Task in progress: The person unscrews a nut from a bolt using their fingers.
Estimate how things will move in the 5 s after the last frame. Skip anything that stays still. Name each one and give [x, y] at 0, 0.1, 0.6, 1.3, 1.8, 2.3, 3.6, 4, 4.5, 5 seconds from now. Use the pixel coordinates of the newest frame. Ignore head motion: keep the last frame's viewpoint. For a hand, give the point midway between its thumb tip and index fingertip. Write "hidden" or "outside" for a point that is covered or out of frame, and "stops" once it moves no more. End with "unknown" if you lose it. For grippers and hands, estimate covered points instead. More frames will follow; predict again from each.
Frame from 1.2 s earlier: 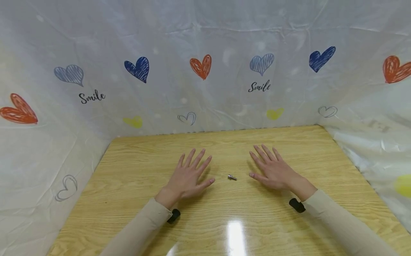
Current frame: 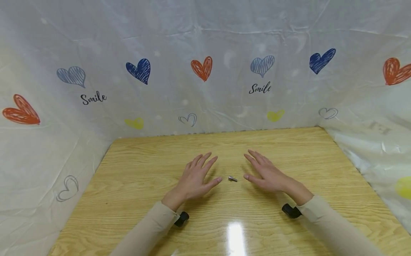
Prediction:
left hand: [207, 166] [207, 166] [208, 166] [213, 172] [217, 175] [217, 175] stops
right hand: [231, 163] [231, 163] [229, 164] [222, 175] [220, 178] [219, 176] [219, 175] [217, 172] stops

